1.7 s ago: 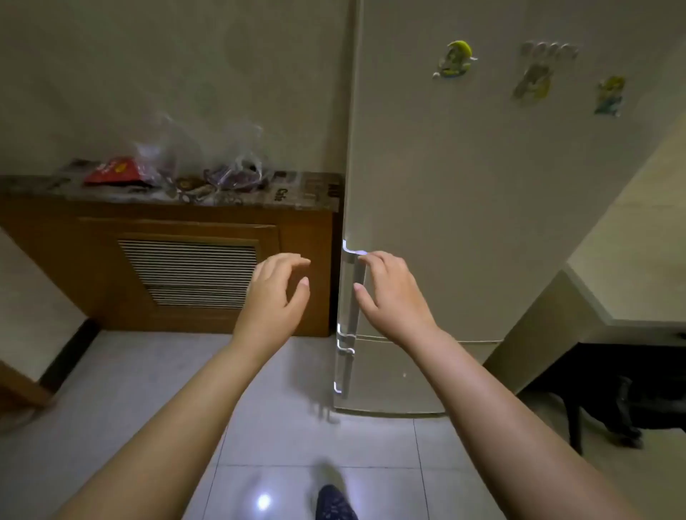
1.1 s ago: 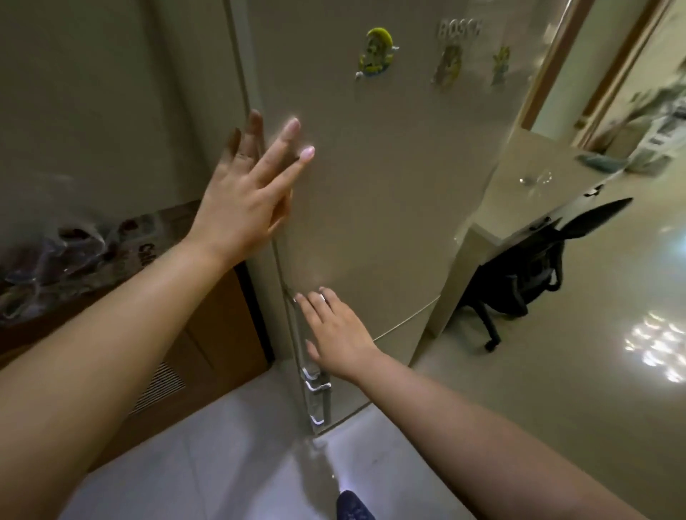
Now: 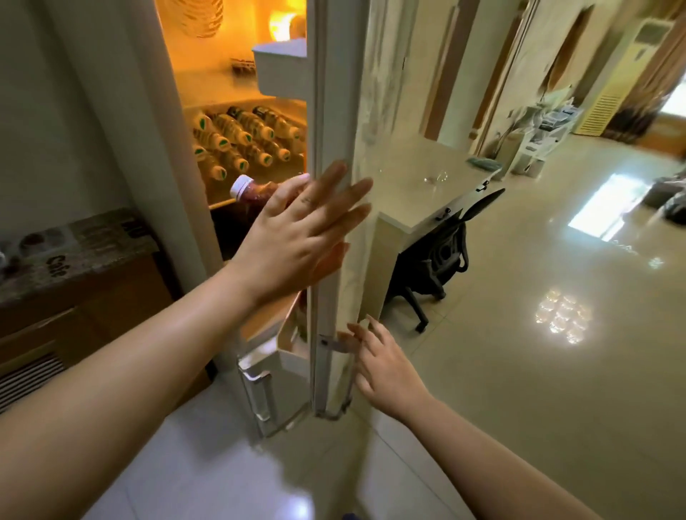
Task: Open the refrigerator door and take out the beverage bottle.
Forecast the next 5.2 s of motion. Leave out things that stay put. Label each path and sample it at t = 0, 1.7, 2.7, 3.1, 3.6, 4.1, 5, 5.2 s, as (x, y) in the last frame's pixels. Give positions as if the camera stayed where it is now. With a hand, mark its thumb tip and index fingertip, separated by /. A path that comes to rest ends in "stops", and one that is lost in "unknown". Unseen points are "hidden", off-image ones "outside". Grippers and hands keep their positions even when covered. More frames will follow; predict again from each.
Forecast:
white refrigerator door: (343, 182) (515, 159) (568, 154) stops
dark red beverage bottle: (268, 199) (268, 199) (268, 199) (535, 227) (549, 231) (530, 223) outside outside
white bottle cap: (242, 188) (242, 188) (242, 188) (507, 237) (542, 226) (528, 208) outside outside
left hand: (342, 231)/(367, 196) (618, 205)/(631, 189) (570, 248)/(533, 210) (585, 240)/(525, 210) (589, 224)/(565, 195) (604, 214)/(588, 167) outside outside
right hand: (354, 371)/(345, 334) (572, 314)/(573, 270) (581, 268)/(585, 238) (589, 272)/(589, 241) (601, 268)/(604, 236) (598, 240)/(629, 201) outside outside

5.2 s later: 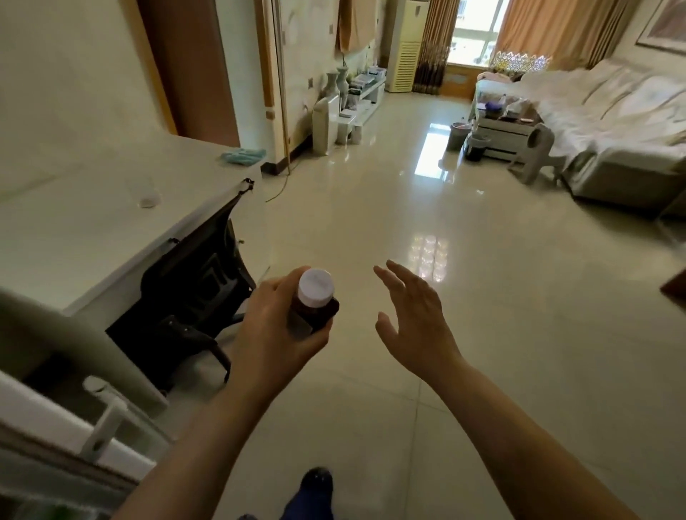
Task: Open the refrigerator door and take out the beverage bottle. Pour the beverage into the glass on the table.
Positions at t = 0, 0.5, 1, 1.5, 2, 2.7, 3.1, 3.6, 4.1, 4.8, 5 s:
dark red beverage bottle: (311, 311) (299, 220) (243, 185) (181, 165) (125, 173) (124, 180) (122, 176) (115, 175) (123, 168) stops
white bottle cap: (315, 286) (302, 205) (240, 176) (173, 160) (120, 171) (118, 178) (118, 174) (122, 163) (124, 159) (122, 150) (121, 151)
left hand: (335, 321)/(313, 273) (314, 224)/(299, 200) (254, 196)/(229, 175) (191, 175)/(161, 162) (141, 180)/(111, 173) (139, 184)/(107, 187) (137, 182)/(110, 178) (134, 184)/(109, 174) (141, 175)/(118, 167) stops
right hand: (380, 315)/(379, 268) (347, 220)/(340, 192) (271, 182)/(258, 163) (208, 165)/(190, 152) (160, 173)/(145, 164) (152, 176)/(141, 171) (146, 166)/(134, 160) (115, 165)/(117, 166) (123, 164)/(112, 167) (122, 157)/(106, 156) (119, 155)/(109, 155)

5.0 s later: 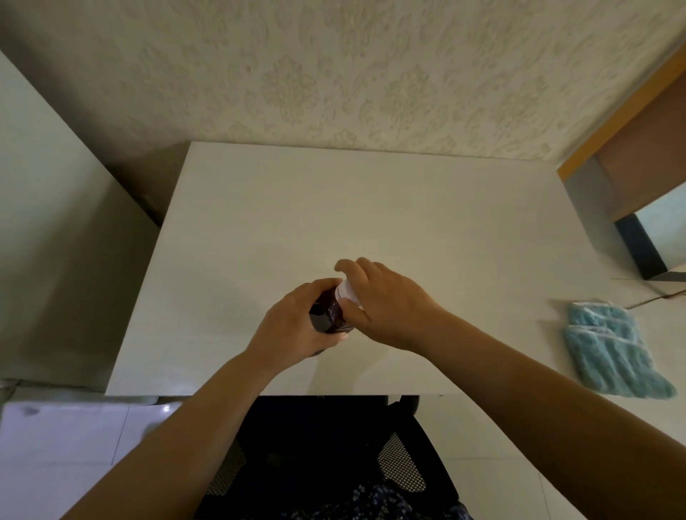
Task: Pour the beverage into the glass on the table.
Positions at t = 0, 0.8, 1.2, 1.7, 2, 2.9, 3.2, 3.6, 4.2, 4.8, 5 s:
dark red beverage bottle: (326, 315) (325, 275) (318, 275) (312, 271) (316, 276) (348, 340) (348, 356) (349, 360) (342, 352) (305, 355) (262, 356)
white bottle cap: (347, 293) (412, 298) (416, 308) (417, 309) (418, 309) (375, 327) (374, 339) (371, 341) (362, 330) (322, 332) (282, 326)
left hand: (352, 332)/(339, 282) (336, 294)/(348, 253) (326, 297)/(347, 258) (328, 290)/(352, 251) (333, 290)/(352, 249) (366, 355)/(360, 300) (369, 372)/(357, 319) (369, 377)/(357, 326) (363, 368)/(350, 319) (322, 371)/(305, 322) (283, 375)/(258, 323)
right hand: (339, 295)/(337, 270) (408, 305)/(406, 278) (413, 314)/(406, 288) (413, 317)/(409, 289) (415, 318)/(410, 289) (381, 340)/(364, 314) (367, 346)/(361, 317) (365, 345)/(360, 318) (358, 324)/(364, 303) (329, 320)/(339, 296) (326, 349)/(320, 302)

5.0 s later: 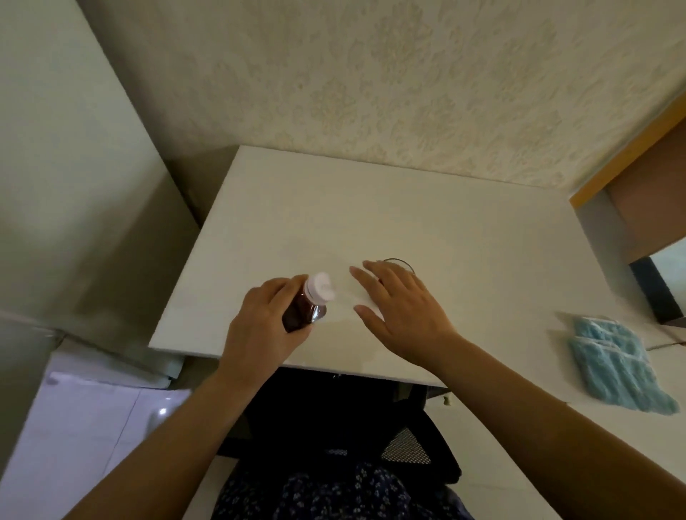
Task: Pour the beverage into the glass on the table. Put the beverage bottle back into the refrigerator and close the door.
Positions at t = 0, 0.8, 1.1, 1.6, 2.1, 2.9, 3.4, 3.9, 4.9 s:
dark red beverage bottle: (300, 311) outside outside hidden hidden hidden hidden hidden hidden
white bottle cap: (319, 287) outside hidden hidden hidden hidden hidden hidden hidden
left hand: (315, 330)/(300, 282) outside unknown
right hand: (358, 304)/(355, 267) outside outside unknown

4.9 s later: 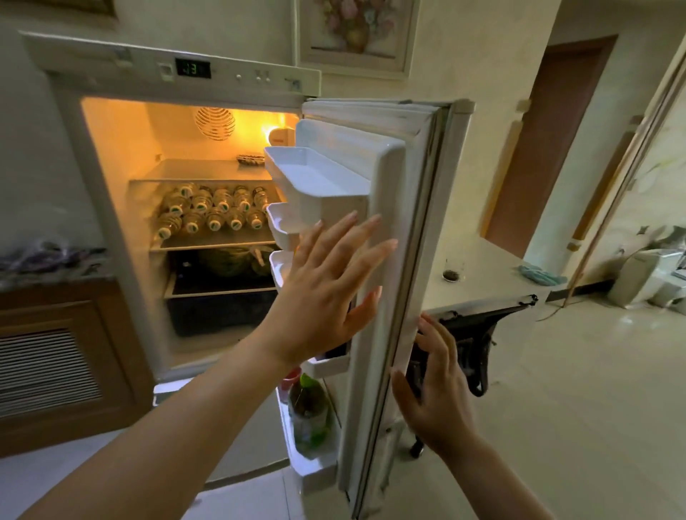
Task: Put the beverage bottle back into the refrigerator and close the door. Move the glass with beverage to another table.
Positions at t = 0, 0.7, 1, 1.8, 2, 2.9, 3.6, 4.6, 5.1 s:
white refrigerator door: (359, 273) (253, 255) (233, 246) (248, 227) (251, 225) (250, 248) stops
left hand: (378, 286)/(387, 238) (171, 250)/(116, 179) (98, 231)/(36, 162) (114, 196)/(100, 159) (113, 196)/(100, 158) (157, 296)/(170, 283) (414, 334)/(420, 323) (468, 256)/(469, 251) (463, 260)/(456, 245)
right hand: (389, 367)/(415, 313) (203, 362)/(190, 315) (160, 319)/(153, 276) (167, 253)/(155, 212) (168, 249)/(154, 211) (203, 318)/(212, 293) (437, 364)/(440, 344) (493, 265)/(490, 257) (494, 257)/(489, 253)

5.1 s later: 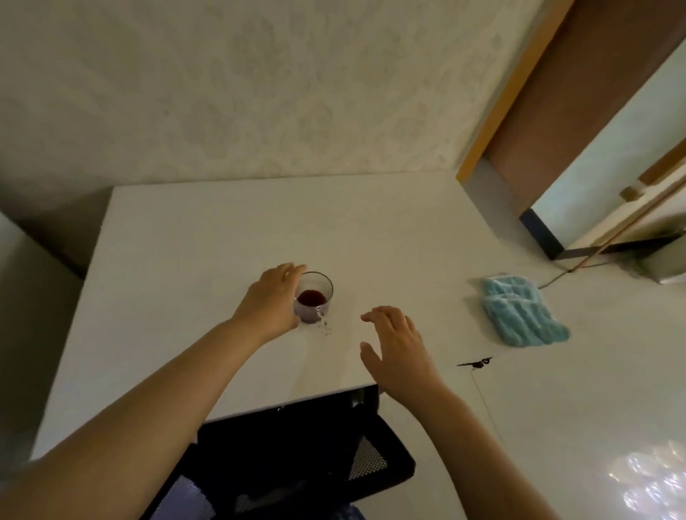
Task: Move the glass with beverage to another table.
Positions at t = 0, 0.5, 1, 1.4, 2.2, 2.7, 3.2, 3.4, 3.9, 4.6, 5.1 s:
clear glass mug: (313, 297) (316, 298) (301, 292) (111, 355) hidden hidden hidden hidden hidden hidden hidden
left hand: (299, 314)/(303, 261) (313, 313)/(322, 269) (303, 306)/(307, 268) (124, 379)/(88, 323) unknown
right hand: (362, 342)/(362, 315) (349, 320)/(347, 300) (324, 309)/(320, 291) (184, 331)/(174, 307) unknown

